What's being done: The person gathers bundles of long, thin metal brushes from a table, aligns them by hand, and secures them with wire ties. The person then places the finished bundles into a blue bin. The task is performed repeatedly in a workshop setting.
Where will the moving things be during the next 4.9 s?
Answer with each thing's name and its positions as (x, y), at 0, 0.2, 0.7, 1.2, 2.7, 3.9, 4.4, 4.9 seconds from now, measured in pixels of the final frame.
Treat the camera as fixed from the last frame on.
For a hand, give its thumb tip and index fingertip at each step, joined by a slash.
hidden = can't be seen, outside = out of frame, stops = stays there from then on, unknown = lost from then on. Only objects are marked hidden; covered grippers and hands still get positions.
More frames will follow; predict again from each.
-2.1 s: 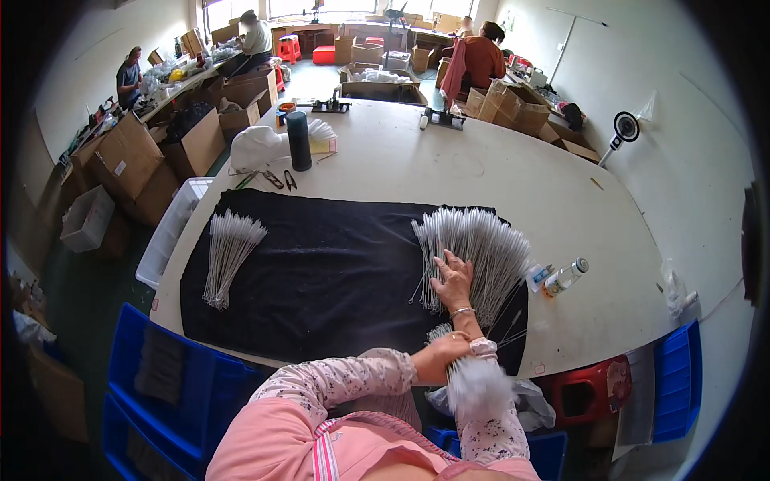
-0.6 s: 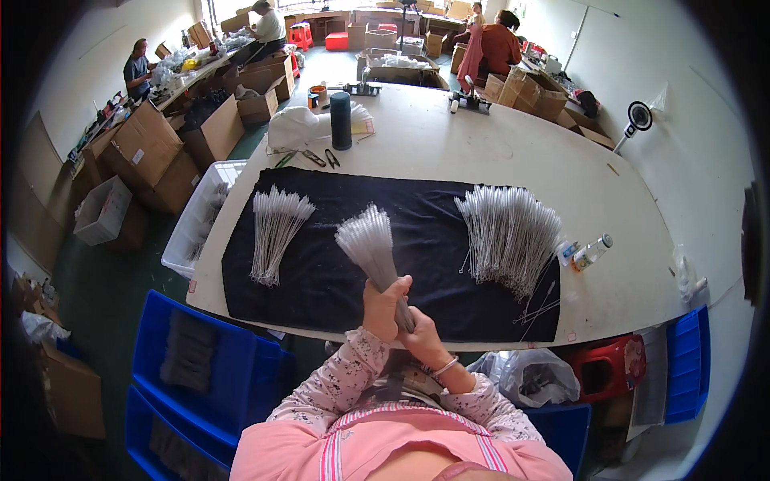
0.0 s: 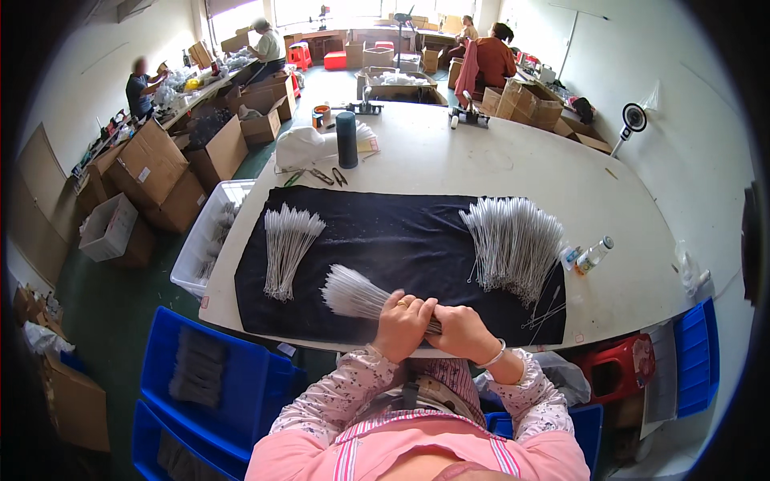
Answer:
large bundle of wire brushes: (379, 304) (390, 307) (400, 293) (401, 283) (406, 311) (362, 294) (354, 298) (350, 297)
left hand: (429, 318)/(433, 299) (437, 308)/(440, 291) (440, 285)/(442, 266) (425, 258)/(416, 229) (425, 372)/(448, 368) (386, 351)/(382, 327) (384, 353)/(377, 333) (380, 346)/(375, 335)
right hand: (425, 333)/(436, 320) (422, 321)/(443, 294) (401, 270)/(392, 245) (366, 259)/(367, 236) (415, 314)/(393, 323) (395, 289)/(389, 288) (381, 287)/(377, 291) (382, 285)/(377, 289)

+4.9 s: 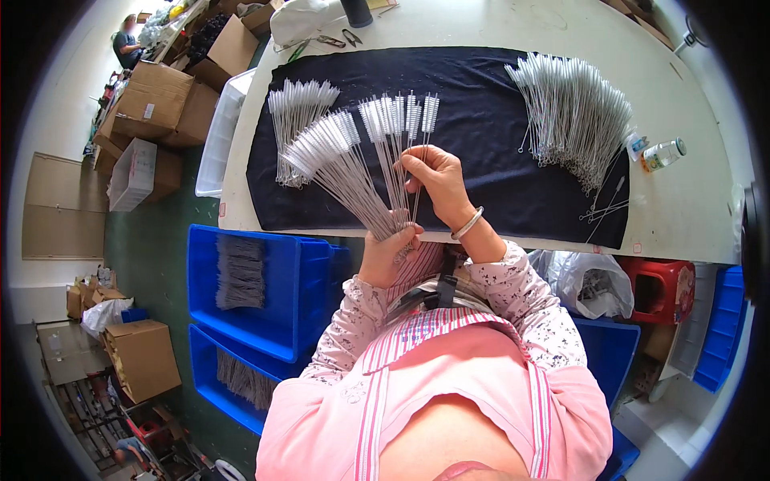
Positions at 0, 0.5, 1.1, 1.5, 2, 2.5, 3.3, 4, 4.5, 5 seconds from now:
large bundle of wire brushes: (371, 172) (355, 176) (352, 177) (350, 179) (350, 178) (348, 180) (345, 188) (367, 173) (397, 169) (388, 147)
single wire brush: hidden hidden hidden hidden hidden hidden hidden (451, 114) (606, 195) hidden
left hand: (411, 230)/(406, 215) (403, 226)/(395, 214) (400, 228)/(388, 216) (406, 229)/(392, 217) (404, 225)/(394, 216) (400, 223)/(390, 216) (402, 227)/(393, 222) (416, 231)/(405, 215) (404, 230)/(400, 224) (425, 218)/(414, 205)
right hand: (408, 155)/(402, 159) (402, 155)/(401, 155) (390, 165)/(389, 157) (393, 167)/(392, 162) (399, 159)/(393, 163) (397, 155)/(395, 157) (399, 159)/(397, 158) (450, 119)/(453, 125) (630, 167)/(631, 179) (574, 147)/(563, 148)

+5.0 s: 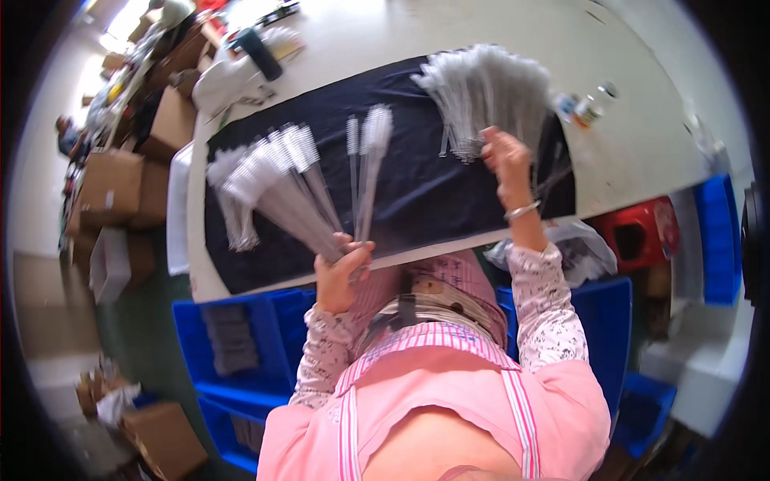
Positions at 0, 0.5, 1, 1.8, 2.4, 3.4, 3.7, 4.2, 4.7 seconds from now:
large bundle of wire brushes: (310, 195) (295, 216) (287, 230) (278, 234) (270, 239) (276, 227) stops
small bunch of wire brushes: hidden hidden hidden (305, 213) (304, 218) (327, 200) stops
left hand: (362, 249)/(350, 240) (353, 258)/(343, 244) (347, 258)/(339, 251) (335, 257)/(338, 249) (324, 255)/(328, 257) (326, 259)/(321, 244) stops
right hand: (490, 132)/(481, 136) (327, 203)/(317, 202) (334, 202)/(325, 203) (324, 202)/(327, 224) (333, 197)/(332, 218) (299, 227)/(299, 224) (301, 227)/(301, 227) (308, 220)/(306, 221) (309, 219)/(308, 223)

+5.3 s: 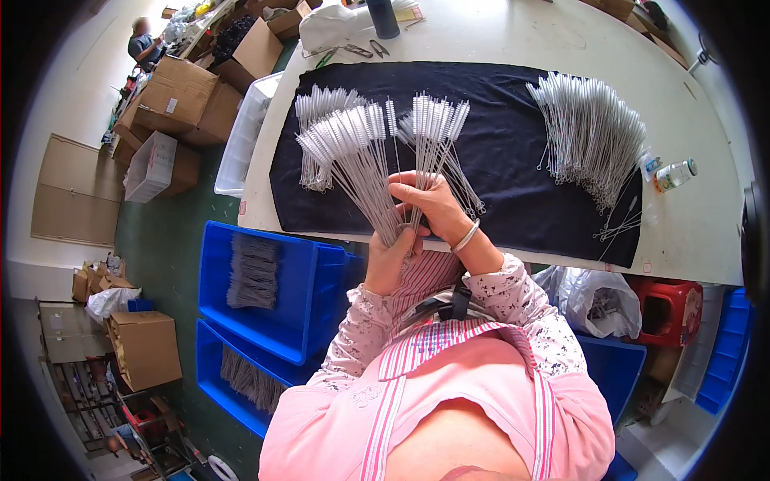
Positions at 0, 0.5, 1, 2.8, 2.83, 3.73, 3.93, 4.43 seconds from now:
large bundle of wire brushes: (371, 172) (387, 170) (389, 172) (380, 183) stops
left hand: (410, 225)/(409, 209) (406, 226)/(413, 212) (410, 233)/(394, 204) (414, 231)/(386, 212) (413, 231)/(387, 212) (406, 227)/(382, 211) (406, 227)/(384, 211) (404, 227)/(392, 215)
right hand: (394, 186)/(392, 182) (407, 177)/(402, 182) (410, 175)/(411, 184) (407, 181)/(400, 179) stops

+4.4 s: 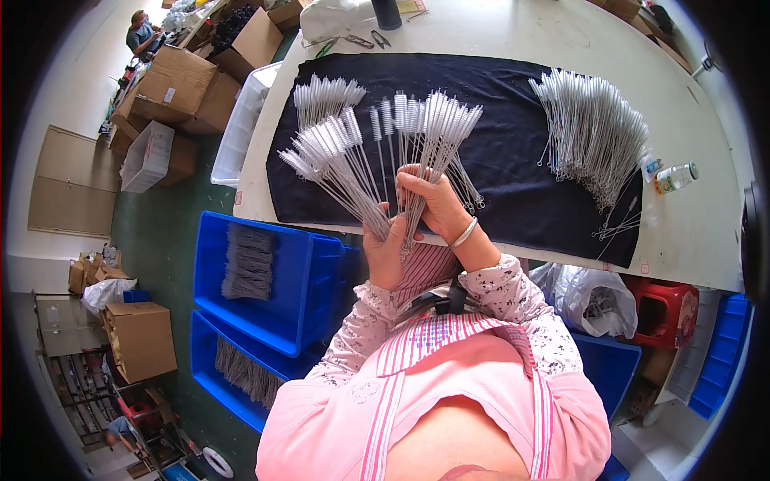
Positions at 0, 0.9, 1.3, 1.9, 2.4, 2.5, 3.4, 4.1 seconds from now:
large bundle of wire brushes: (380, 176) (397, 170) (402, 170) (422, 165) (419, 154) (424, 155) (383, 165) (363, 176)
left hand: (401, 220)/(389, 207) (412, 227)/(409, 202) (416, 228)/(409, 203) (426, 229)/(416, 204) (403, 213)/(392, 188) (410, 217)/(397, 194) (426, 230)/(426, 219) (427, 234)/(415, 203)
right hand: (403, 175)/(399, 173) (412, 176)/(406, 176) (413, 175)/(405, 175) (429, 168)/(407, 169) (392, 182)/(390, 172) (391, 180)/(391, 174) (396, 172)/(393, 168) (400, 166)/(398, 169)

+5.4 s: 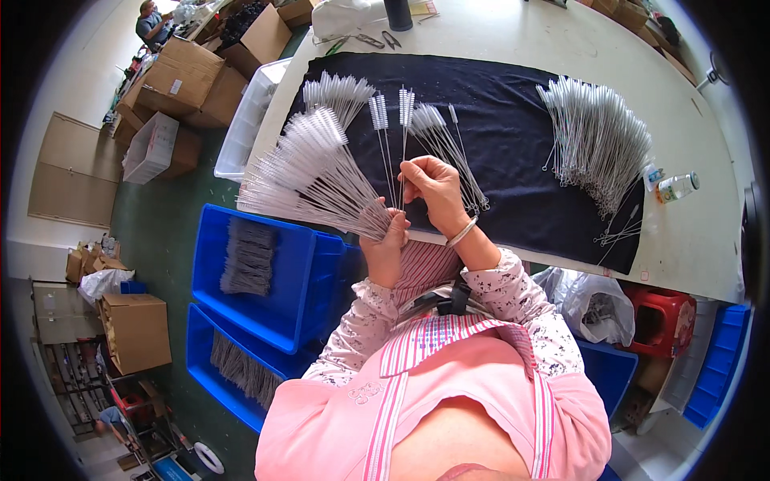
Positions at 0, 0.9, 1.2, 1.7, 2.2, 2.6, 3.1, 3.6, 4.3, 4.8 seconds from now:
large bundle of wire brushes: (331, 183) (327, 188) (329, 185) (346, 181) (288, 207) (344, 173) (355, 167) (367, 167) stops
few wire brushes: (403, 138) (401, 142) (409, 143) (420, 151) (491, 140) (450, 157) hidden hidden hidden hidden
left hand: (401, 215)/(384, 199) (394, 213)/(377, 200) (396, 213)/(379, 199) (404, 215)/(393, 203) (353, 205)/(336, 196) (392, 212)/(396, 210) (403, 217)/(403, 210) (409, 220)/(404, 195) (405, 213)/(402, 197) (402, 212)/(400, 197)
right hand: (406, 164)/(404, 170) (403, 177)/(404, 179) (406, 176)/(406, 176) (413, 176)/(405, 186) (484, 146)/(475, 148) (444, 155)/(453, 158) (398, 166)/(396, 168) (403, 165)/(403, 170) (399, 169)/(400, 172) (400, 169)/(402, 166)

